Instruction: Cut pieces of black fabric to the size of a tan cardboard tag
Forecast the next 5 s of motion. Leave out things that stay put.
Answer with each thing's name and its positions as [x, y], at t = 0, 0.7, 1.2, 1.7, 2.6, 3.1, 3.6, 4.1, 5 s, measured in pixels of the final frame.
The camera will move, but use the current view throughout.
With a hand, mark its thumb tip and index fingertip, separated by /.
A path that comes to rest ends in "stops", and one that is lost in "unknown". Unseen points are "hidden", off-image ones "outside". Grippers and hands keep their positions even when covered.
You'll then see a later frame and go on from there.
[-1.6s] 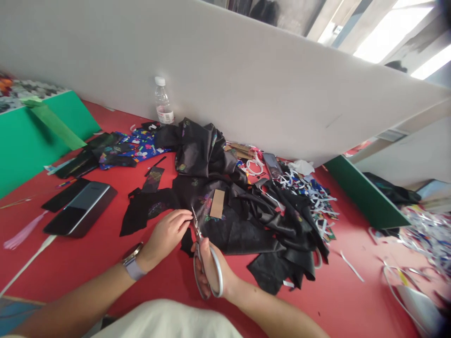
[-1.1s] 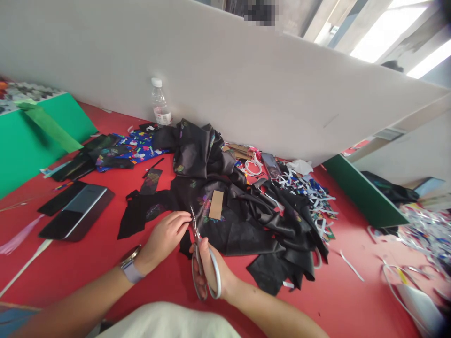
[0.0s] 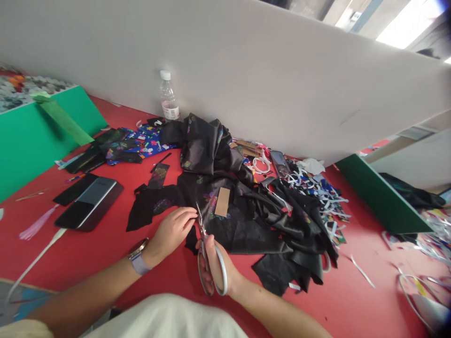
silver scissors: [206, 246] [206, 246] [206, 246] [207, 245] [207, 243] [241, 250] [264, 210] [268, 213] [268, 213]
left hand: [192, 218]/[198, 219] [192, 218]/[198, 219] [192, 218]/[197, 218] [192, 218]/[197, 218] [192, 216]/[197, 217] [187, 211]/[191, 211] [183, 210]/[188, 210] [199, 232]/[200, 236] [211, 219]/[204, 224]
right hand: [210, 233]/[196, 247] [209, 234]/[196, 246] [210, 233]/[196, 247] [211, 232]/[196, 246] [212, 231]/[196, 245] [234, 260]/[240, 251] [267, 215]/[272, 207] [219, 223]/[215, 210] [226, 219]/[229, 205]

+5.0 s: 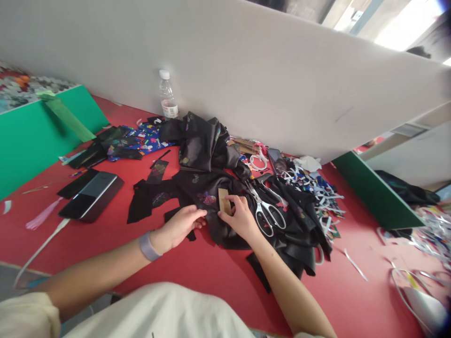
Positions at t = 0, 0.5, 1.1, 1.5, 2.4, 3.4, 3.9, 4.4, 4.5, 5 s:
silver scissors: [263, 207] [263, 207] [263, 207] [263, 207] [263, 207] [260, 208] [267, 206] [293, 235] [288, 243] [245, 259]
tan cardboard tag: [224, 201] [224, 199] [224, 199] [221, 200] [216, 200] [211, 208] [210, 207] [210, 207] [209, 206] [210, 203]
left hand: [207, 212]/[200, 216] [210, 214]/[208, 215] [211, 211]/[210, 209] [210, 205]/[216, 201] [219, 205]/[219, 198] [217, 211]/[215, 199] [215, 211]/[212, 198] stops
right hand: [222, 213]/[225, 200] [217, 212]/[225, 200] [224, 208]/[229, 201] [221, 211]/[225, 203] [216, 218]/[215, 204] [262, 219]/[266, 212] [269, 215]/[270, 202] [286, 241]/[286, 237] [284, 247]/[275, 241] [256, 235]/[230, 252]

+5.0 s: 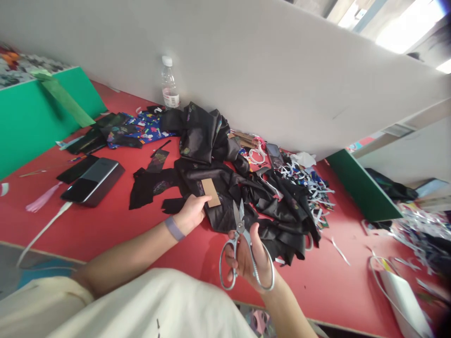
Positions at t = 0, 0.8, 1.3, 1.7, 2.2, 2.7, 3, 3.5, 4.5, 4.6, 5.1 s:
silver scissors: [244, 242] [218, 189] [212, 186] [243, 188] [241, 253] [229, 255] [221, 254] [213, 250] [218, 252] [224, 256] [249, 266]
tan cardboard tag: [211, 192] [209, 195] [206, 192] [207, 193] [210, 189] [210, 183] [209, 181] [209, 179] [207, 180] [206, 180] [198, 207]
large black satin fabric with floral print: [225, 197] [226, 188] [222, 184] [221, 196] [225, 198] [227, 195] [226, 194] [227, 195] [226, 194] [226, 195] [217, 204]
left hand: [216, 196]/[214, 188] [214, 200]/[213, 193] [213, 196]/[211, 190] [214, 197]/[212, 190] [217, 192]/[215, 186] [218, 186]/[214, 182] [218, 184]/[212, 181] [218, 183]/[212, 180] [214, 183]/[210, 178] [213, 184]/[209, 179] [204, 212]/[203, 202]
right hand: [254, 222]/[230, 237] [218, 198]/[219, 188] [212, 195]/[212, 186] [233, 185]/[230, 190] [252, 232]/[225, 252] [240, 232]/[216, 257] [232, 230]/[207, 252] [226, 230]/[201, 244] [231, 229]/[204, 247] [236, 232]/[211, 253] [257, 254]/[245, 283]

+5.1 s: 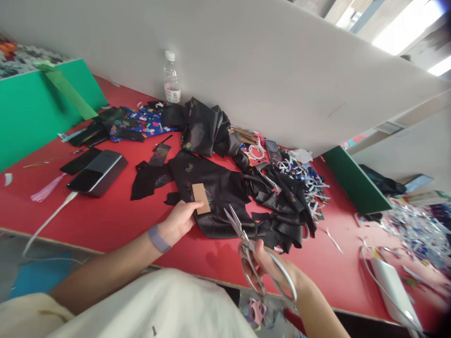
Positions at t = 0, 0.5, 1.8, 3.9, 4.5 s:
silver scissors: [251, 249] [258, 247] [205, 191] [237, 236] [254, 233]
tan cardboard tag: [201, 198] [199, 199] [198, 200] [197, 184] [200, 174]
large black satin fabric with floral print: [218, 195] [217, 195] [211, 187] [214, 192] [219, 186]
left hand: [207, 203]/[206, 194] [206, 204]/[205, 195] [205, 197]/[202, 192] [205, 185]/[204, 180] [208, 174]/[205, 171]
right hand: [259, 238]/[247, 266] [258, 240]/[256, 260] [204, 194]/[210, 190] [238, 225]/[239, 255] [252, 224]/[253, 245]

